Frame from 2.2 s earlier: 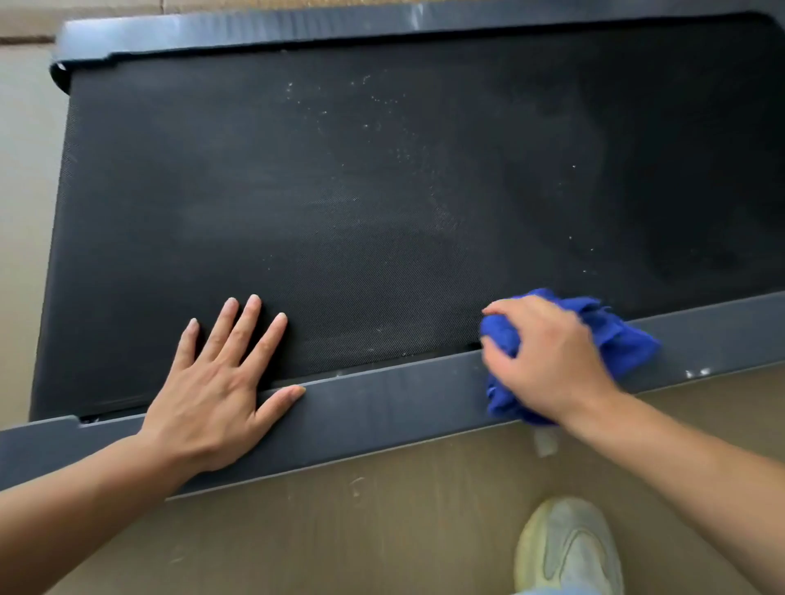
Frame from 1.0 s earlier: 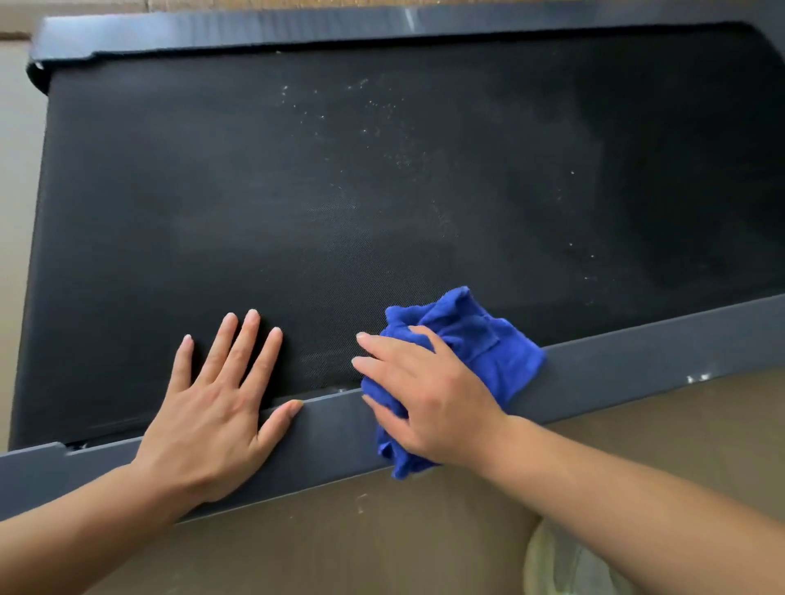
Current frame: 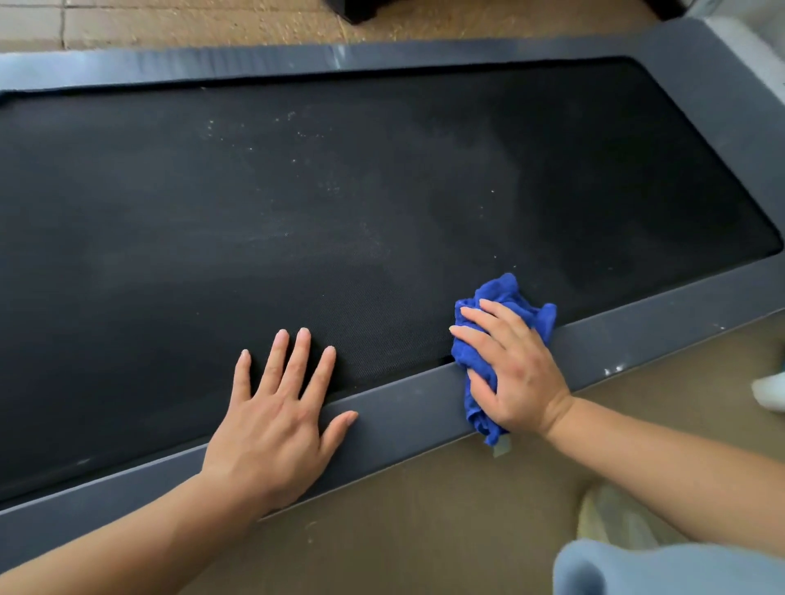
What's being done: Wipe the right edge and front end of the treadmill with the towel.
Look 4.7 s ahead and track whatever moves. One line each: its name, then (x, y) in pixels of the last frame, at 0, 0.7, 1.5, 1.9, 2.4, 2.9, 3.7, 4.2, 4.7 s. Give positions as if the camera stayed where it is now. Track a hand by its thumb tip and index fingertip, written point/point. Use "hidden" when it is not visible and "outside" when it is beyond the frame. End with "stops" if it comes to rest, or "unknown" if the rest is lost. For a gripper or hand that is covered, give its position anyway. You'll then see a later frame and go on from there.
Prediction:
blue towel: (497, 350) (534, 331) (612, 309) (607, 310) (534, 330) (700, 290) (742, 271) (703, 284) outside
left hand: (345, 409)/(319, 360) (332, 408)/(307, 358) (436, 345)/(413, 294) (443, 349)/(412, 296) (450, 349)/(411, 296) (508, 356)/(469, 314) (570, 342)/(531, 305) (672, 310)/(623, 274) (638, 296)/(600, 258)
right hand: (474, 366)/(458, 328) (541, 375)/(508, 348) (608, 347)/(571, 324) (595, 347)/(559, 322) (515, 362)/(495, 347) (688, 305)/(664, 293) (737, 283)/(714, 261) (682, 313)/(656, 278) outside

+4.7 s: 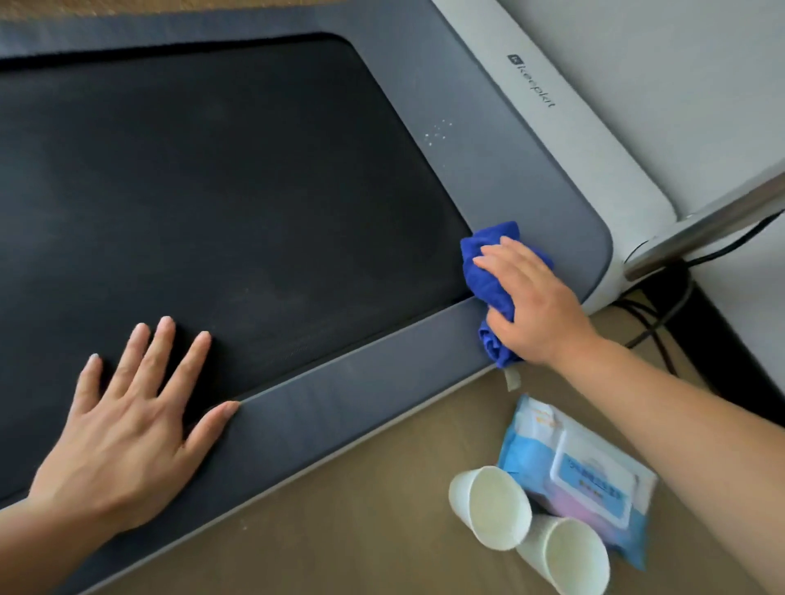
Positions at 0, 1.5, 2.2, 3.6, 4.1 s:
blue towel: (499, 288) (502, 212) (436, 108) (403, 68) (470, 179)
left hand: (221, 404)/(198, 339) (299, 323)/(268, 267) (285, 286)/(252, 247) (280, 249)/(249, 207) (275, 230)/(234, 189)
right hand: (500, 304)/(486, 263) (484, 244)/(489, 199) (419, 141)/(427, 111) (376, 88)/(395, 64) (454, 205)/(464, 190)

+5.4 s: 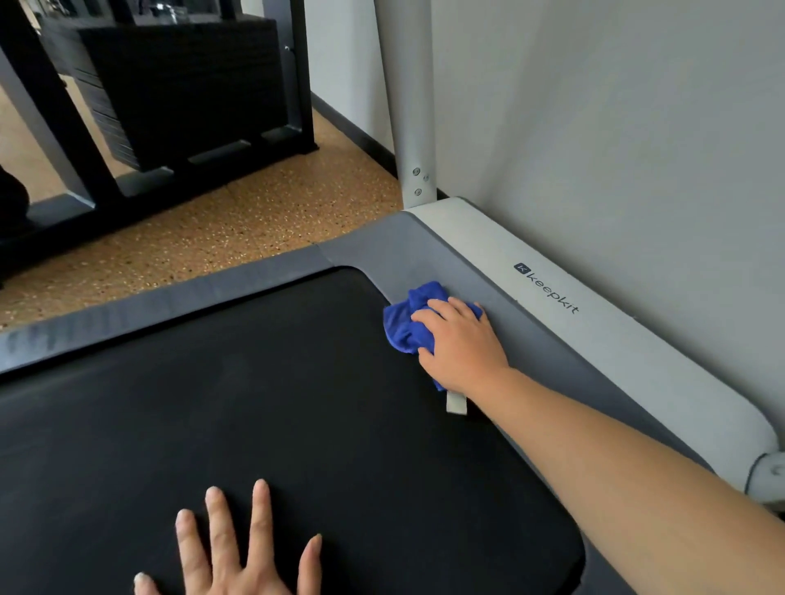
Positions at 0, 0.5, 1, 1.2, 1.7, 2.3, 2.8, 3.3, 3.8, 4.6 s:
blue towel: (427, 325) (466, 457) (377, 334) (361, 313) (372, 325) (493, 502) outside outside outside outside
left hand: (320, 519)/(261, 494) (320, 536)/(263, 492) (311, 517)/(254, 489) (309, 511)/(254, 497) (315, 547)/(266, 503) outside/(173, 563) outside outside outside outside
right hand: (424, 350)/(417, 321) (458, 491)/(457, 453) (356, 345)/(365, 317) (344, 324)/(354, 303) (365, 345)/(365, 326) (483, 529)/(482, 478) outside outside outside unknown

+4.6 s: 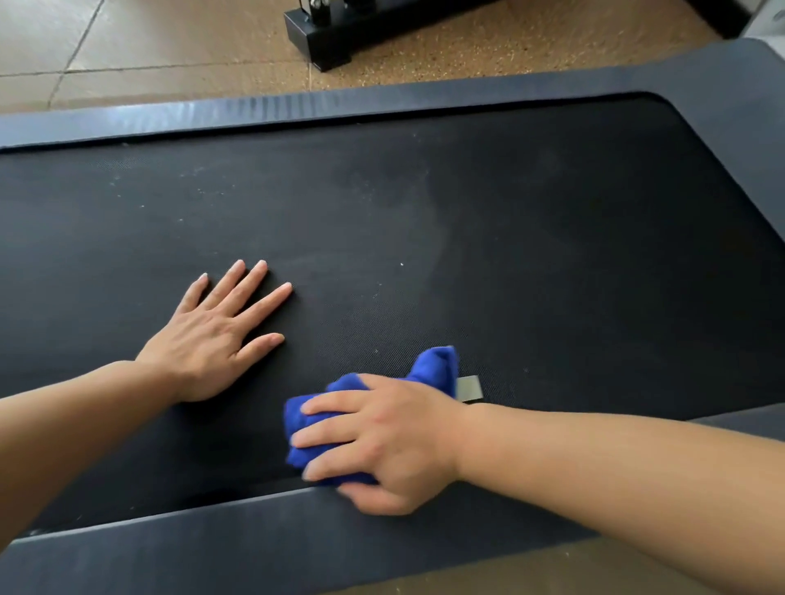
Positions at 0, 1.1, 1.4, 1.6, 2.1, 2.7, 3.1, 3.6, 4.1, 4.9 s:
blue towel: (365, 420) (526, 366) (518, 361) (527, 402) (540, 271) (474, 314) (483, 356) (363, 292) (384, 331) (381, 334)
right hand: (341, 479)/(319, 470) (532, 352)/(499, 332) (514, 365)/(501, 326) (510, 429)/(495, 383) (526, 256)/(531, 227) (475, 301)/(471, 277) (480, 344)/(470, 319) (348, 276)/(345, 257) (376, 328)/(373, 310) (386, 321)/(389, 299)

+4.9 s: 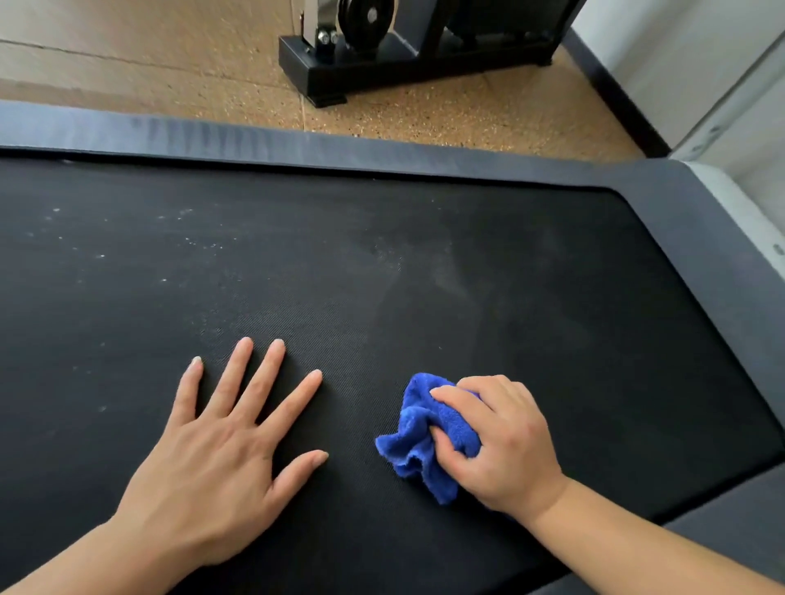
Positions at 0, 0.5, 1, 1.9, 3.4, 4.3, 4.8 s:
blue towel: (435, 436) (429, 302) (431, 225) (358, 226) (324, 298) (281, 289) (274, 403)
left hand: (312, 454)/(305, 378) (314, 454)/(300, 377) (316, 448)/(285, 371) (176, 400)/(137, 331) (175, 394)/(107, 331) (89, 401)/(88, 327) (85, 407)/(78, 321)
right hand: (440, 420)/(441, 393) (435, 284)/(440, 269) (426, 200)/(435, 190) (344, 208)/(351, 190) (304, 294)/(310, 280) (257, 287)/(270, 266) (249, 396)/(268, 374)

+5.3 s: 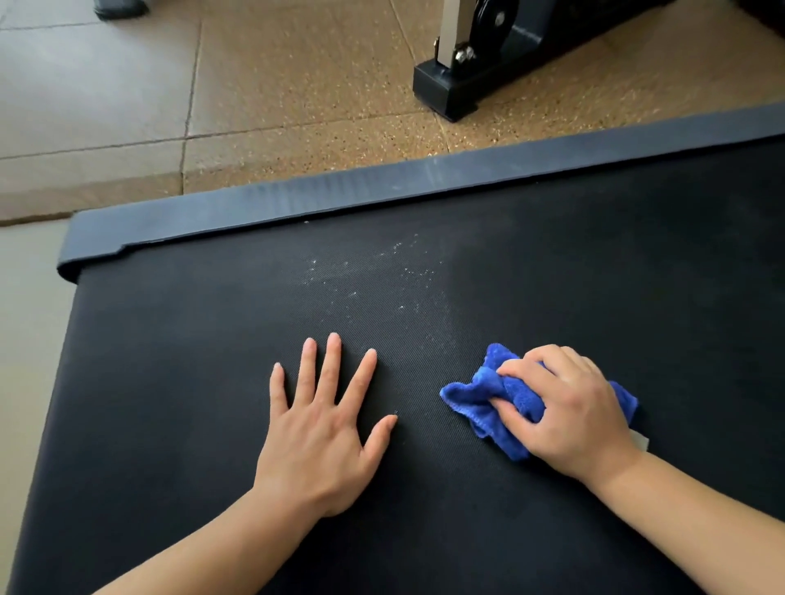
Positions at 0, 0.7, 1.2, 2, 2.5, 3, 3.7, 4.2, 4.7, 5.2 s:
blue towel: (521, 400) (423, 251) (453, 372) (447, 319) (544, 216) (320, 279) (551, 211) (408, 224) (363, 230) (536, 197)
left hand: (389, 413)/(366, 352) (384, 409)/(344, 347) (384, 408)/(341, 349) (294, 434)/(271, 362) (296, 416)/(269, 366) (295, 424)/(264, 360) (296, 412)/(244, 362) stops
right hand: (503, 394)/(508, 376) (403, 239)/(410, 217) (438, 376)/(434, 354) (437, 321)/(441, 299) (545, 197)/(569, 197) (273, 313)/(288, 257) (542, 209)/(560, 196) (377, 222)/(395, 209) (356, 238)/(354, 217) (538, 195)/(544, 180)

